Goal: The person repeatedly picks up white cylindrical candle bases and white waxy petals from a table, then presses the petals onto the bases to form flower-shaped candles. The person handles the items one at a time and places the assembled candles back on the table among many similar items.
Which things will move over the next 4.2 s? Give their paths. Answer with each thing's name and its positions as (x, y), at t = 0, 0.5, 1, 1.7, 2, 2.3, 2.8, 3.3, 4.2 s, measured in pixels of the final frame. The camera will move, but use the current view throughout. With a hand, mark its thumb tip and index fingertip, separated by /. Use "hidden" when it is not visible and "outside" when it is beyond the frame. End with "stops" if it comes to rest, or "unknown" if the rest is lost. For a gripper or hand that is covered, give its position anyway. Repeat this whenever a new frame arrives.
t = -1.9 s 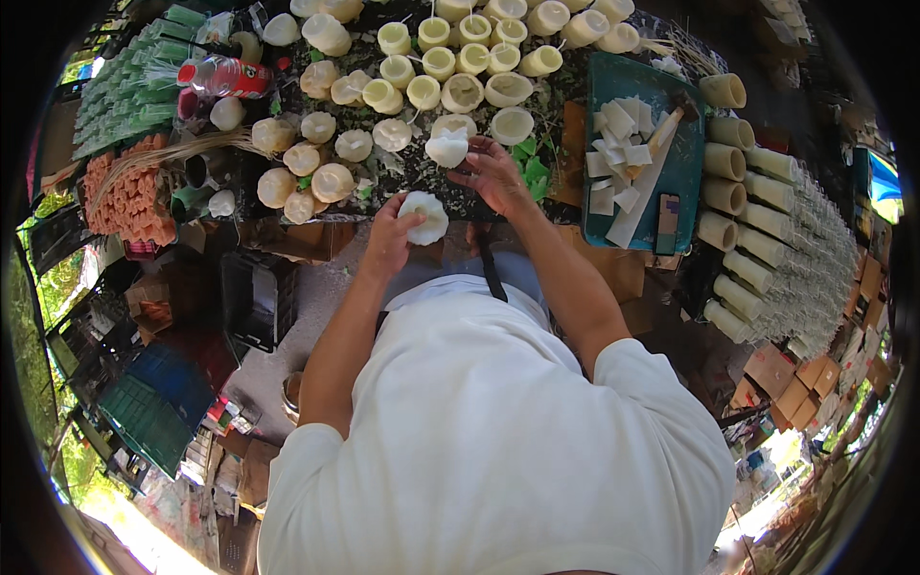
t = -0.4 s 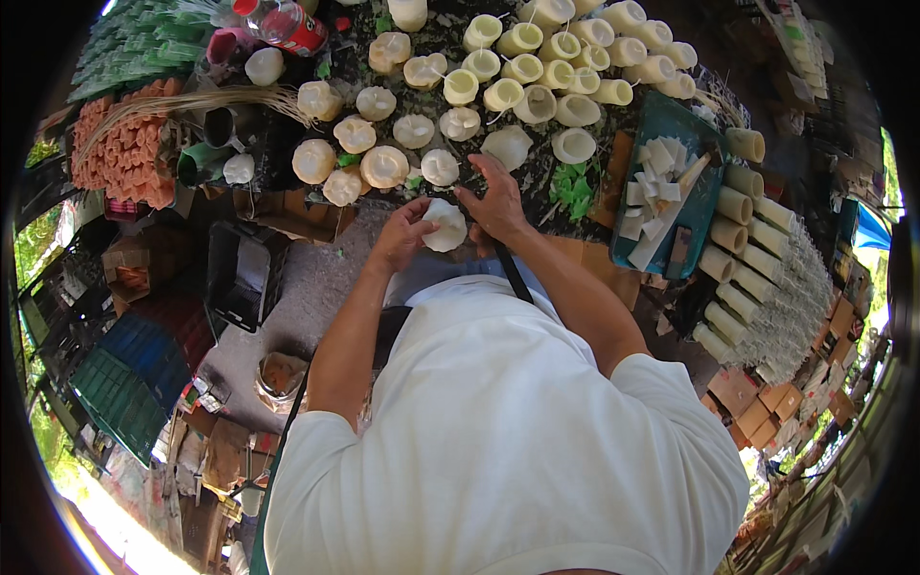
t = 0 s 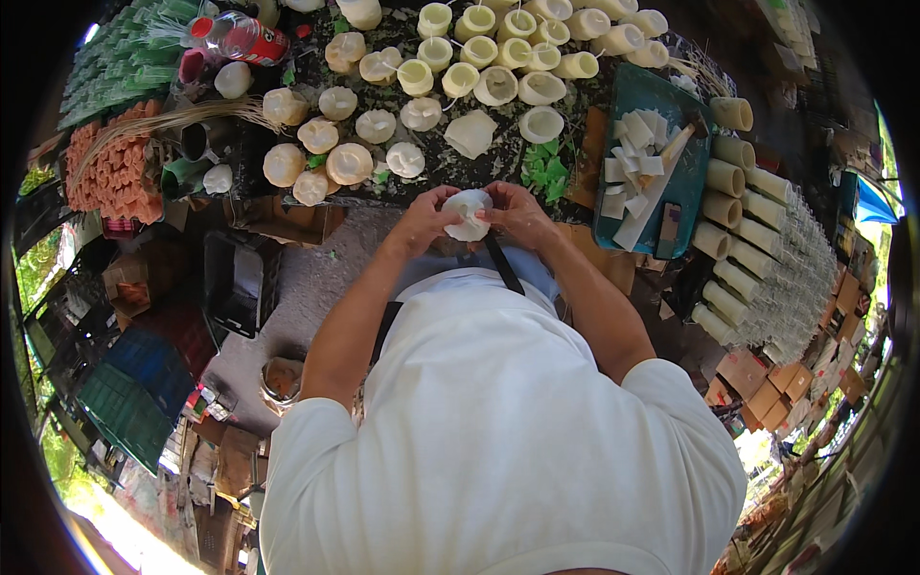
white silicone cup mold: (466, 216) (505, 196) (522, 167) (507, 137) stops
white silicone cup mold: outside outside outside outside outside outside outside (474, 186) (472, 175)
left hand: (460, 215)/(463, 196) (480, 186)/(474, 181) (452, 152)/(457, 127) (445, 128)/(429, 116) (334, 67)/(316, 55) (330, 7)/outside outside (460, 196)/(477, 153) (455, 167)/(454, 156)
right hand: (477, 215)/(476, 199) (511, 198)/(520, 192) (527, 177)/(529, 164) (510, 159)/(510, 149) (529, 186)/(532, 179) (514, 207)/(519, 202) (502, 235)/(509, 231) (481, 173)/(470, 160) (490, 166)/(491, 164)

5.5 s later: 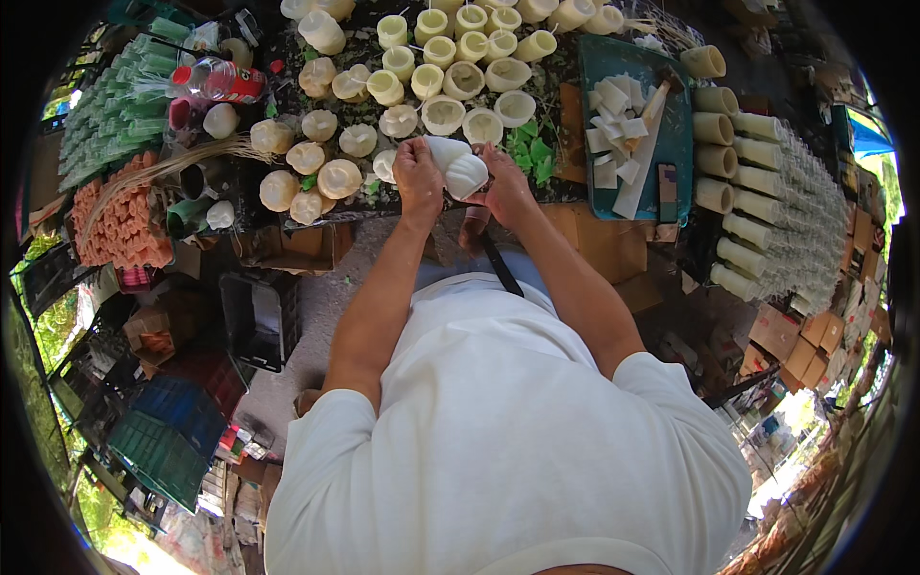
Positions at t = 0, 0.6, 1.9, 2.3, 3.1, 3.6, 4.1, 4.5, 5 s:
white silicone cup mold: (447, 155) (461, 147) (433, 143) (436, 150) (435, 140) (438, 144) stops
white flower-shaped candle: (466, 175) (476, 173) (465, 145) (472, 154) (472, 145) (485, 140) stops
left hand: (418, 137)/(428, 141) (453, 152)/(453, 143) (402, 134)/(414, 135) (410, 139)/(423, 140) (415, 135)/(422, 133) (411, 137)/(420, 140) (423, 143)/(419, 145) (408, 142)/(411, 148) (418, 152)/(410, 145)
right hand: (475, 155)/(469, 152) (484, 156)/(463, 158) (480, 153)/(483, 131) (496, 140)/(492, 138) (501, 138)/(496, 134) (495, 136)/(502, 136) (503, 135)/(505, 140) stops

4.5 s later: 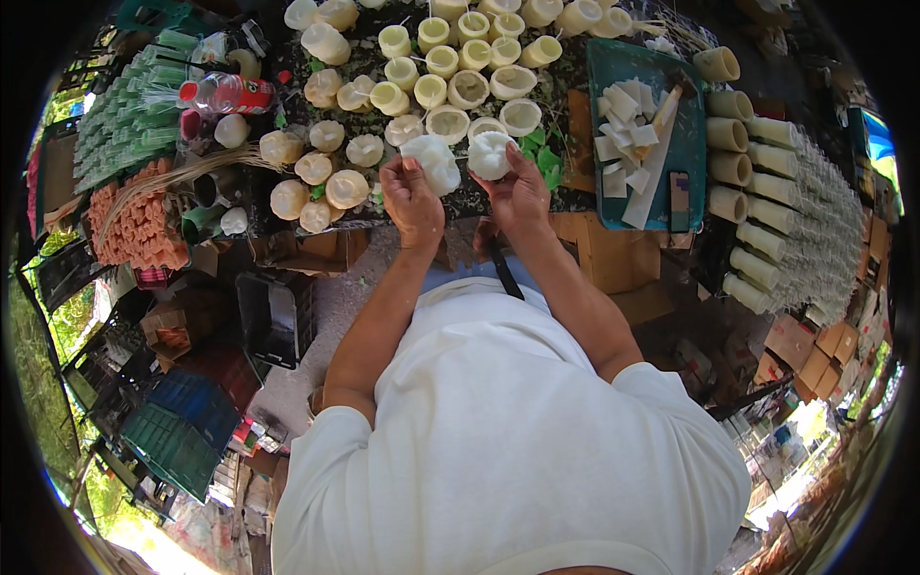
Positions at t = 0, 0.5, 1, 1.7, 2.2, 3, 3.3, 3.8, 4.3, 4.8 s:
white silicone cup mold: (433, 164) (437, 165) (437, 191) (465, 207) (461, 215) (444, 211) (430, 215) (385, 203) (473, 206) (490, 194)
white flower-shaped candle: (490, 155) (489, 156) (483, 179) (512, 174) (559, 136) (289, 93) (289, 100) (289, 113) stops
left hand: (409, 157)/(413, 162) (417, 168)/(410, 160) (450, 205)/(456, 173) (468, 206)/(476, 175) (451, 219)/(451, 188) (448, 225)/(442, 193) (439, 224)/(432, 188) (393, 214)/(387, 177) (471, 210)/(461, 185) (474, 193)/(462, 193)
right hand: (510, 148)/(510, 149) (511, 147)/(513, 156) (507, 165)/(500, 167) (536, 163)/(516, 158) (577, 131)/(558, 123) (294, 108)/(286, 92) (303, 112)/(299, 107) (310, 107)/(304, 87) (492, 210)/(486, 190) (498, 194)/(496, 172)

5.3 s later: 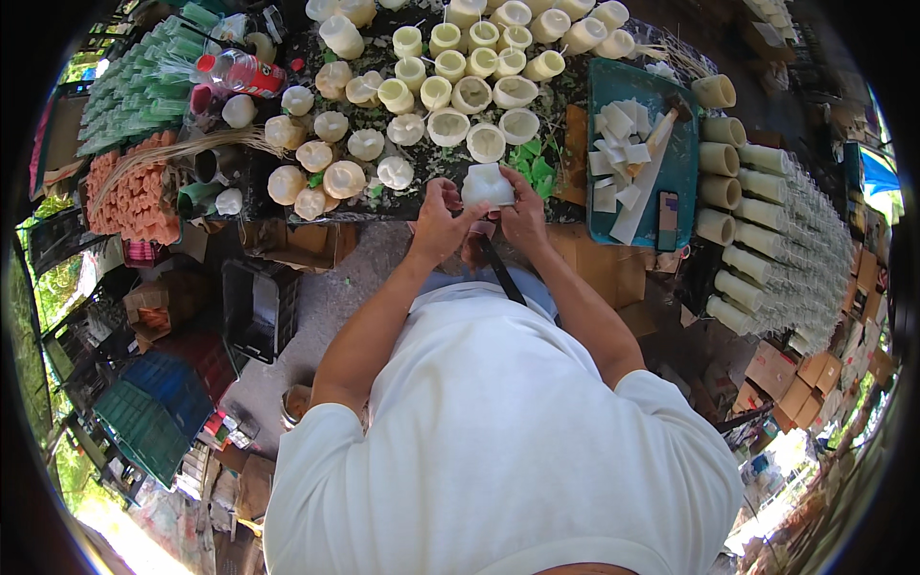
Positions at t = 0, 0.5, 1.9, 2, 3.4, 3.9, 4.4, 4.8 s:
white silicone cup mold: (487, 187) (466, 194) (451, 160) stops
white silicone cup mold: outside outside outside outside (519, 184) (504, 169) (494, 162) (502, 141)
white flower-shaped candle: hidden hidden hidden hidden hidden (508, 191) (493, 193) (528, 165)
left hand: (477, 199)/(459, 188) (465, 191)/(451, 178) (416, 208)/(409, 190) (409, 211)/(402, 193) (499, 166)/(513, 159) (468, 151)/(489, 157) (461, 127)/(483, 140) (485, 116)/(489, 135)
right hand: (495, 205)/(499, 170) (473, 206)/(485, 177) outside outside (546, 179)/(536, 171) (541, 165)/(526, 172) (523, 152)/(504, 155) (513, 169)/(529, 155)

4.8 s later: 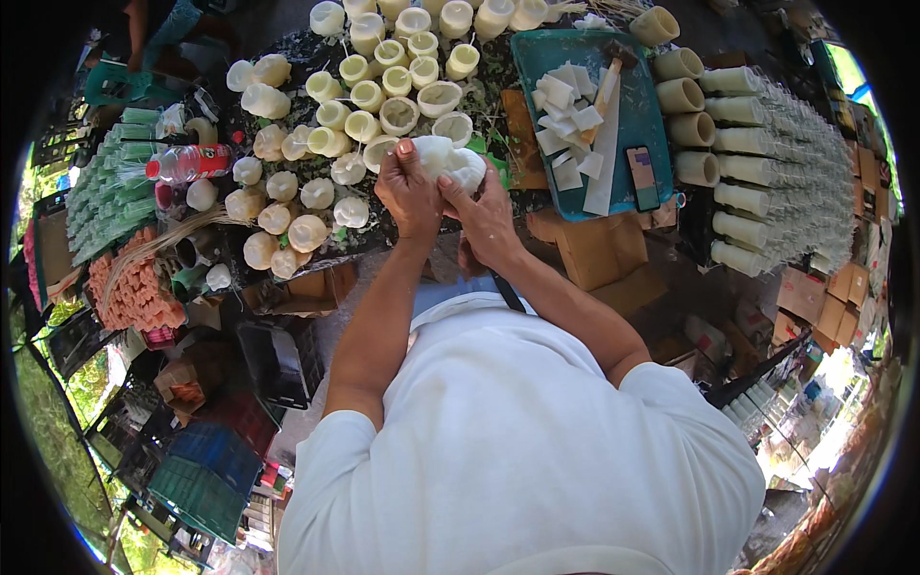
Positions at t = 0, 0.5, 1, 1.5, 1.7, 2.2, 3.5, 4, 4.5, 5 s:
white silicone cup mold: (433, 155) (449, 154) (458, 149) (445, 163) (431, 168) (456, 197) (312, 247) (269, 255) (262, 235) (330, 188)
white flower-shaped candle: (463, 171) (488, 135) (497, 132) (489, 143) (484, 147) (487, 158) (309, 185) (264, 130) (245, 143) (245, 143)
left hand: (400, 140)/(416, 154) (427, 165)/(441, 173) (472, 171)/(463, 145) (445, 179)/(444, 183) (423, 175)/(415, 169) (449, 202)/(438, 173) (282, 253)/(304, 229) (245, 265)/(262, 240) (247, 243)/(251, 226) (308, 188)/(314, 179)
right hand: (445, 182)/(465, 159) (477, 151)/(497, 126) (507, 135)/(503, 122) (502, 140)/(492, 137) (503, 140)/(490, 137) (496, 154)/(490, 149) (302, 176)/(300, 178) (258, 132)/(256, 125) (240, 171)/(246, 151) (352, 185)/(359, 168)

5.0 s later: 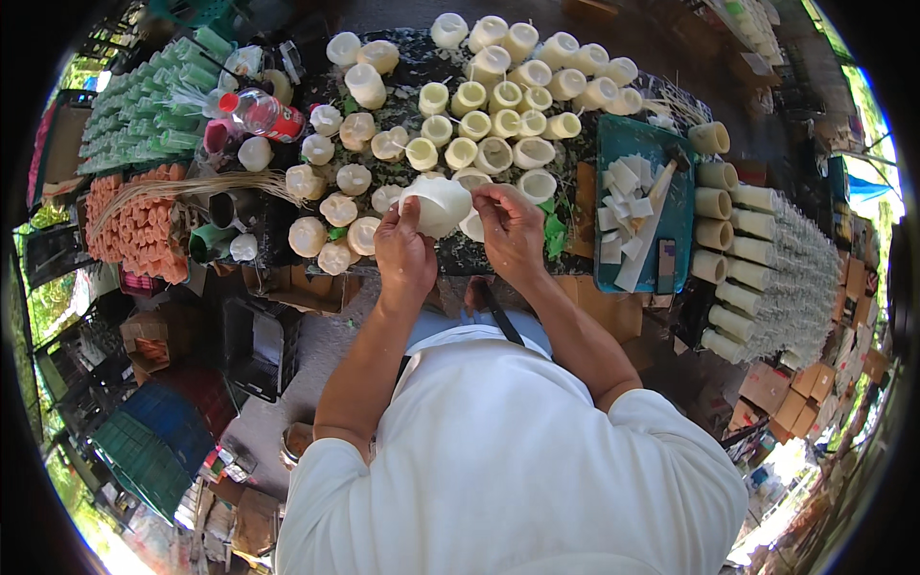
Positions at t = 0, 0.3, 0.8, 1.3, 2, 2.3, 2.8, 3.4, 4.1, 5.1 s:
white silicone cup mold: (434, 206) (502, 208) (534, 248) (535, 225) (532, 226) (532, 226) (532, 226) hidden hidden hidden
white silicone mold filled with wax: (344, 49) (344, 49) (344, 49) (344, 49) (344, 49) (344, 49) (352, 47) (400, 99) (500, 210) (515, 226)
left hand: (413, 197)/(417, 189) (476, 211)/(481, 202) (509, 235)/(514, 230) (534, 255)/(538, 237) (415, 134)/(402, 120) (334, 59)/(330, 52) (346, 70)/(336, 69) (376, 106)/(379, 85) (490, 213)/(476, 180) (499, 229)/(484, 195)
right hand: (464, 212)/(470, 197) (520, 218)/(523, 202) (552, 241)/(542, 230) (538, 245)/(549, 207) (540, 210)/(541, 192) (355, 64)/(357, 47) (347, 61)/(355, 33) (405, 93)/(419, 70) (513, 212)/(515, 178) (551, 215)/(541, 209)

